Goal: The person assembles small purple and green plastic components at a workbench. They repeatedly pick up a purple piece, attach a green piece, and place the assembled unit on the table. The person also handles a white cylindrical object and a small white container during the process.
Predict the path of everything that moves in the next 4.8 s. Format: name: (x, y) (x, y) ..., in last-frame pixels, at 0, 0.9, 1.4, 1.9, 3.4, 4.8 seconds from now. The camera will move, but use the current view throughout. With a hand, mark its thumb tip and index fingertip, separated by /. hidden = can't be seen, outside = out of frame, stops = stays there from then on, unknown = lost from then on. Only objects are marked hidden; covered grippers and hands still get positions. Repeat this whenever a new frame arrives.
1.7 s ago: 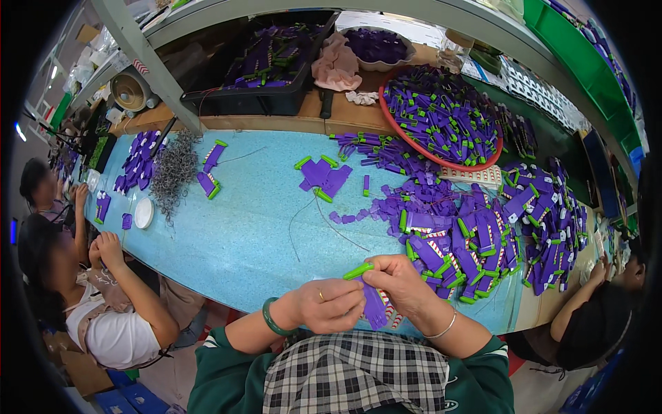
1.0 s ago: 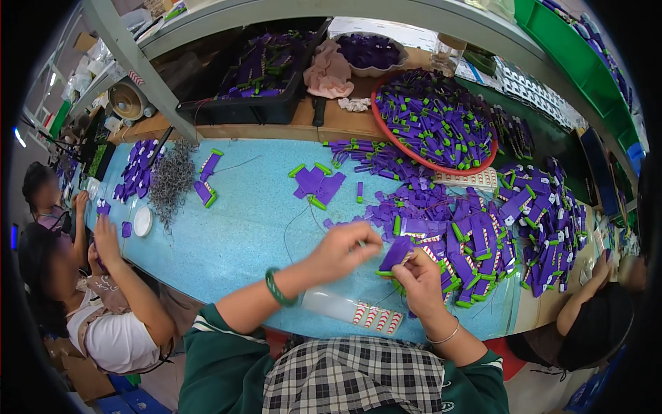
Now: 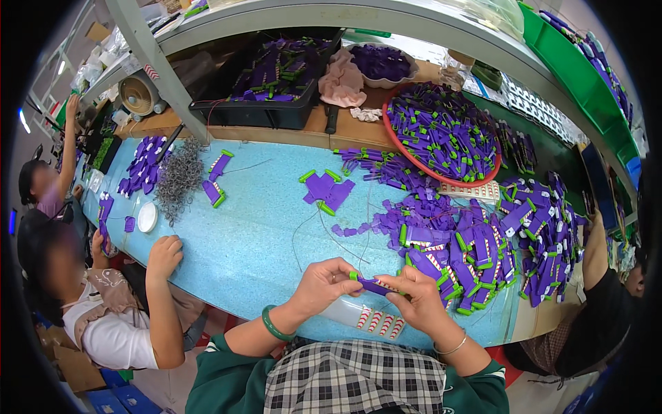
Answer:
purple toy knife body with green guard: (379, 287) (349, 287) (331, 280) (237, 240) (422, 263) hidden
purple toy knife body with green guard: (314, 184) (314, 184) (314, 184) (314, 184) (319, 177) (348, 274)
left hand: (356, 284)/(355, 277) (355, 295)/(356, 291) (333, 292)/(325, 284) (233, 228)/(244, 223) (314, 187)/(322, 178) (352, 281)/(365, 274)
right hand: (390, 296)/(379, 278) (372, 284)/(362, 265) (341, 288)/(347, 278) (357, 236)/(355, 230) (424, 274)/(429, 262) (367, 285)/(373, 280)

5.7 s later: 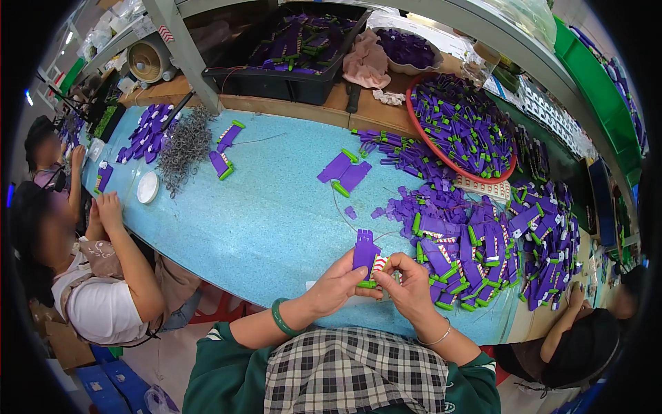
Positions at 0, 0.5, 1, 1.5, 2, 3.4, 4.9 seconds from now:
purple toy knife body with green guard: (365, 259) (367, 264) (370, 281) (368, 271) (375, 292) (406, 248) (386, 270)
narrow purple slider with green tip: hidden hidden hidden hidden hidden (376, 182) (362, 259)
red and white chevron sticker: (380, 264) (381, 268) hidden hidden hidden (413, 248) hidden
left hand: (366, 268)/(379, 254) (374, 281)/(382, 265) (370, 266)/(379, 289) (374, 284)/(371, 269) (364, 292)/(365, 298) (362, 205)/(365, 198) (360, 267)/(364, 256)
right hand: (375, 274)/(381, 273) (377, 275)/(386, 276) (364, 288)/(367, 264) (397, 264)/(381, 251) (374, 271)/(377, 281) (403, 263)/(403, 242) (395, 282)/(390, 261)

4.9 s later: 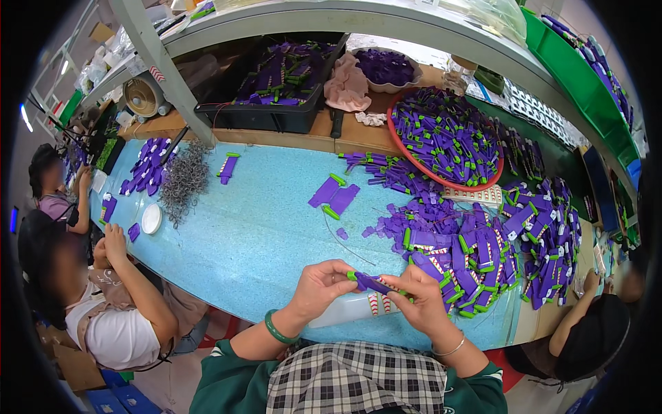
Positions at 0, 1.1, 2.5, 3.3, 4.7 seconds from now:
purple toy knife body with green guard: (376, 285) (338, 281) (368, 290) hidden hidden
purple toy knife body with green guard: (341, 201) (341, 201) (341, 201) (349, 196) (344, 281)
left hand: (354, 284)/(356, 274) (341, 291)/(342, 286) (372, 295)/(369, 292) (342, 207)/(336, 198) (358, 291)/(358, 294)
right hand: (389, 295)/(381, 276) (359, 282)/(365, 276) (373, 285)/(383, 283) (405, 295)/(409, 279) (378, 284)/(381, 278)

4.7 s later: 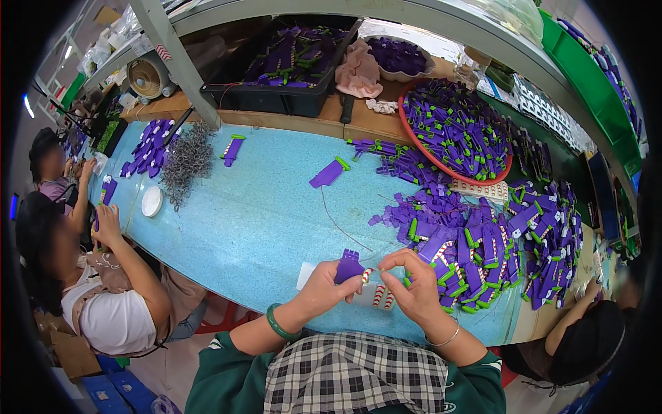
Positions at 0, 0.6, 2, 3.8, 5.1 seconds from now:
purple toy knife body with green guard: (349, 270) (348, 263) (361, 265) (377, 293) (431, 240)
red and white chevron sticker: (366, 275) (370, 262) (376, 273) (387, 296) (436, 245)
left hand: (362, 281)/(362, 283) (363, 274)/(362, 274) (374, 281)/(378, 270) (360, 293)/(364, 299) (388, 216)/(384, 210)
right hand: (383, 274)/(387, 268) (379, 272)/(382, 263) (377, 273)/(386, 279) (370, 271)/(376, 283) (418, 249)/(422, 236)

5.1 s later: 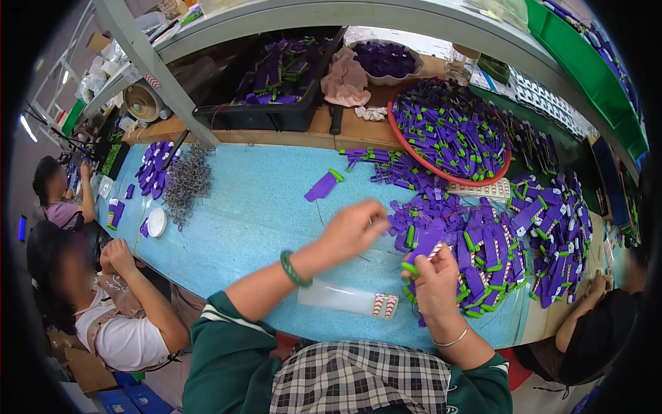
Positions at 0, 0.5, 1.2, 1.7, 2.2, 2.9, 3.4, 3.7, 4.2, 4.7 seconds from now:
purple toy knife body with green guard: (424, 249) (407, 261) (382, 276) (378, 289) (347, 285) (271, 251) (356, 279) (364, 292) (368, 287) (384, 300)
narrow purple slider with green tip: hidden (367, 196) (359, 266) (362, 278) hidden hidden hidden hidden hidden hidden
red and white chevron sticker: (434, 252) (420, 261) (395, 274) (378, 279) (361, 285) (280, 251) hidden hidden hidden (392, 304)
left hand: (384, 225)/(380, 219) (358, 204)/(354, 195) (359, 275)/(360, 265) (356, 287)/(362, 279) (361, 286)/(365, 284) (274, 236)/(282, 234) (366, 283)/(371, 283) (376, 296)/(376, 289) (375, 292)/(374, 289) (390, 286)/(393, 285)
right hand: (415, 257)/(419, 243) (408, 276)/(406, 249) (390, 288)/(392, 265) (391, 295)/(381, 280) (381, 289)/(374, 273) (382, 230)/(376, 227) (380, 280)/(377, 272) (378, 281)/(383, 277) (380, 284)/(389, 278) (397, 275)/(401, 273)

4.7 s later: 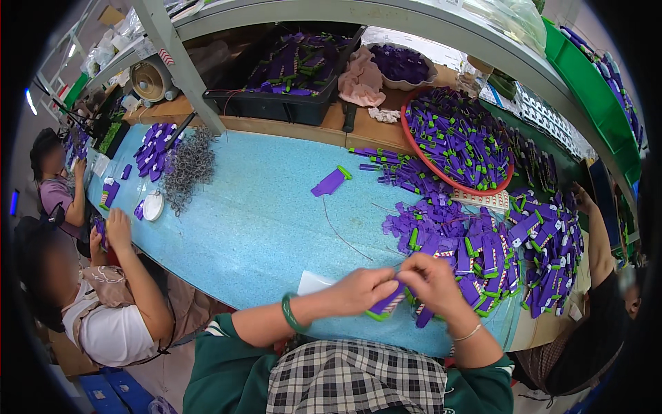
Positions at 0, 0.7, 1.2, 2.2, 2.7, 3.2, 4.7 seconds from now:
purple toy knife body with green guard: (387, 299) (423, 252) stops
purple toy knife body with green guard: (331, 182) (321, 187) (354, 282) (363, 284) stops
sheet of red and white chevron stickers: (316, 285) (338, 295) (311, 290) stops
red and white chevron sticker: (394, 303) (430, 258) stops
left hand: (392, 286)/(394, 285) (325, 193)/(328, 187) (362, 289)/(368, 275) (378, 297)/(376, 302) (378, 299)/(378, 304) stops
right hand: (400, 276)/(403, 274) (382, 299)/(382, 295) (379, 300)/(381, 295) (386, 304)/(388, 294) (386, 306)/(389, 299) stops

